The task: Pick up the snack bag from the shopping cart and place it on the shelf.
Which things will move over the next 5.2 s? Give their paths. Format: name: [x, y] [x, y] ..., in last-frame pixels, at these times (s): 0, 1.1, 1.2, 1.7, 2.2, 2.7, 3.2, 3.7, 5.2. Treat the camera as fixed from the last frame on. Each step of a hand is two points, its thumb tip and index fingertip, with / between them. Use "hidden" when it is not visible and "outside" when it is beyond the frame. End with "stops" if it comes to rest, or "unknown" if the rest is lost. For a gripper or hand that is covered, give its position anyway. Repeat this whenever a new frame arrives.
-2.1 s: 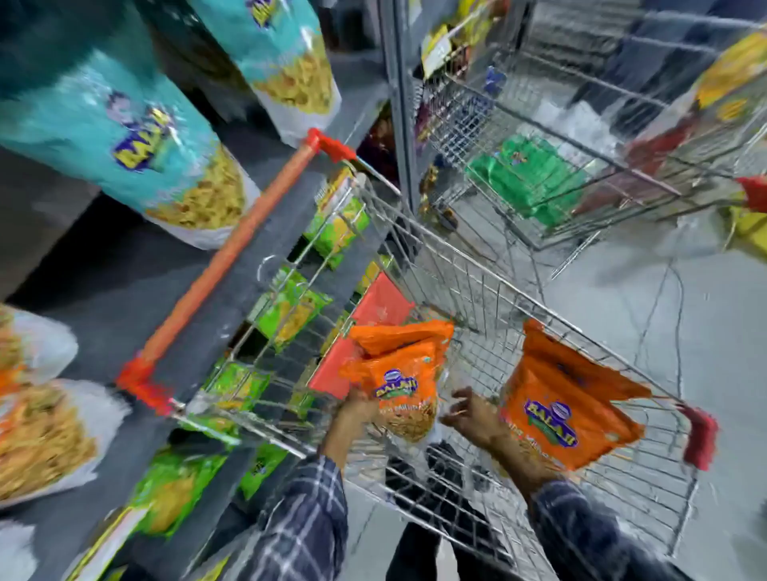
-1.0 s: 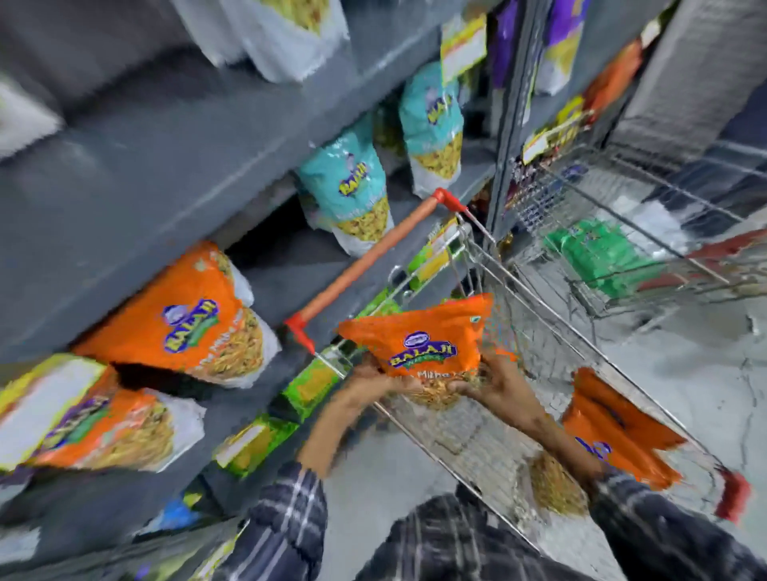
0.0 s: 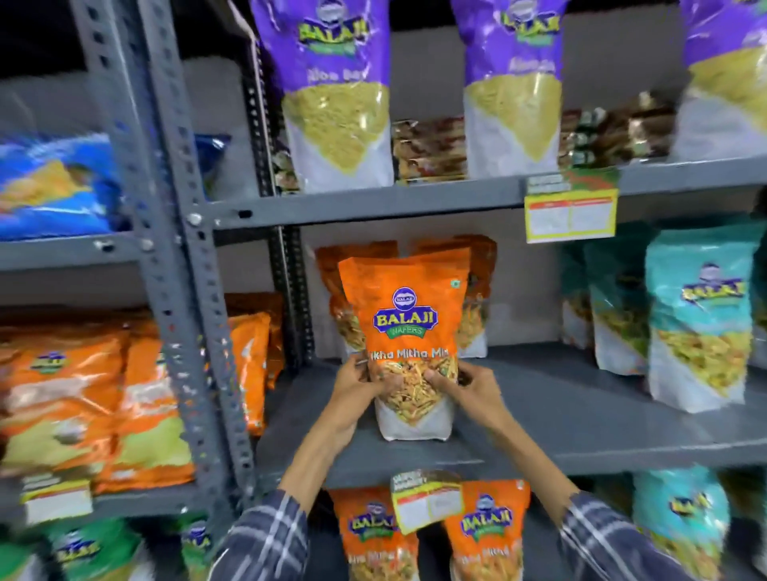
orange Balaji snack bag: [409, 341] [336, 332] stops
orange Balaji snack bag: outside outside outside outside outside outside [611, 382] [442, 351] hidden
left hand: [402, 386]/[385, 359] [496, 536]/[483, 501] outside outside outside outside [582, 441]/[548, 418] [419, 387]/[405, 377] outside
right hand: [429, 378]/[430, 376] [544, 558]/[553, 551] outside outside outside outside [649, 445]/[643, 429] [461, 383]/[464, 370] outside

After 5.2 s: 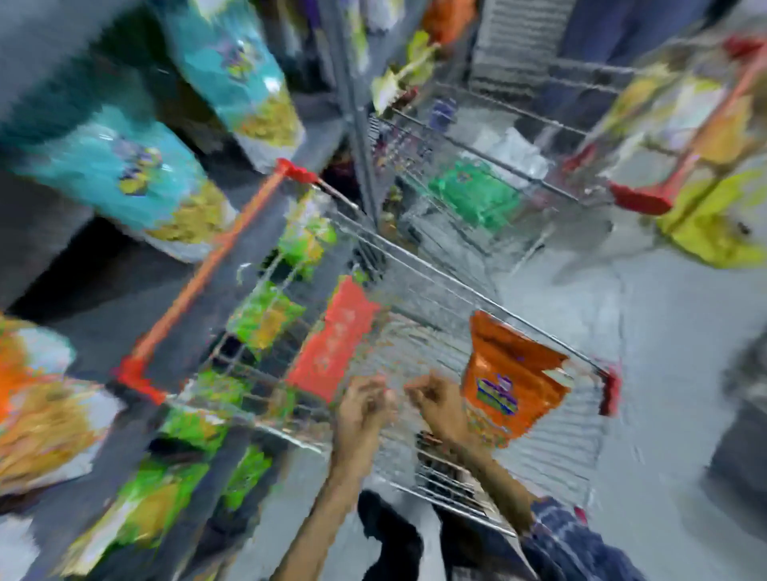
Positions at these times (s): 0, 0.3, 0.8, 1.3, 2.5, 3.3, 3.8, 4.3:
orange Balaji snack bag: [501, 395] [497, 397] [471, 403] [265, 310] hidden hidden hidden hidden
orange Balaji snack bag: [518, 345] [518, 345] [518, 345] [518, 345] [518, 345] [518, 345] [518, 345] [499, 359]
left hand: [379, 399]/[381, 391] [452, 412]/[451, 389] [449, 420]/[443, 394] [259, 362]/[224, 329] unknown
right hand: [413, 393]/[415, 409] [495, 442]/[506, 442] [479, 430]/[489, 417] [305, 347]/[305, 318] outside outside [465, 402]/[461, 409] [490, 389]/[507, 374]

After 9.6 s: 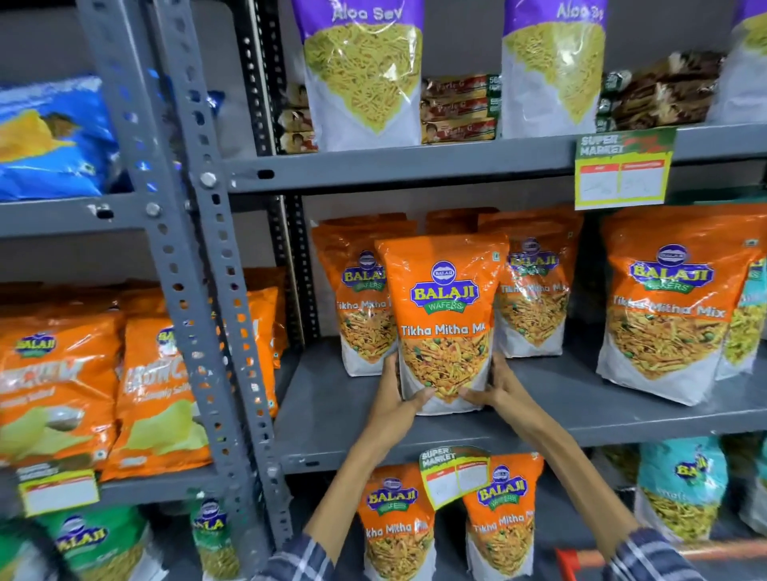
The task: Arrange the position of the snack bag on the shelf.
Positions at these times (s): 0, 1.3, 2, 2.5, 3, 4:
orange Balaji snack bag: [445, 323] [375, 328] stops
orange Balaji snack bag: [532, 284] [540, 283] [519, 281] [503, 282] [543, 275] [543, 275]
orange Balaji snack bag: [669, 302] [669, 302] [669, 302] [669, 302] [669, 302] [540, 305]
left hand: [435, 389]/[413, 344] [518, 337]/[491, 316] [513, 340]/[483, 318] [490, 340]/[462, 326] [561, 342]/[534, 312] [530, 371]/[506, 344]
right hand: [456, 390]/[470, 344] [551, 331]/[571, 306] [515, 328]/[528, 311] [495, 339]/[508, 309] [620, 331]/[641, 309] [551, 362]/[572, 329]

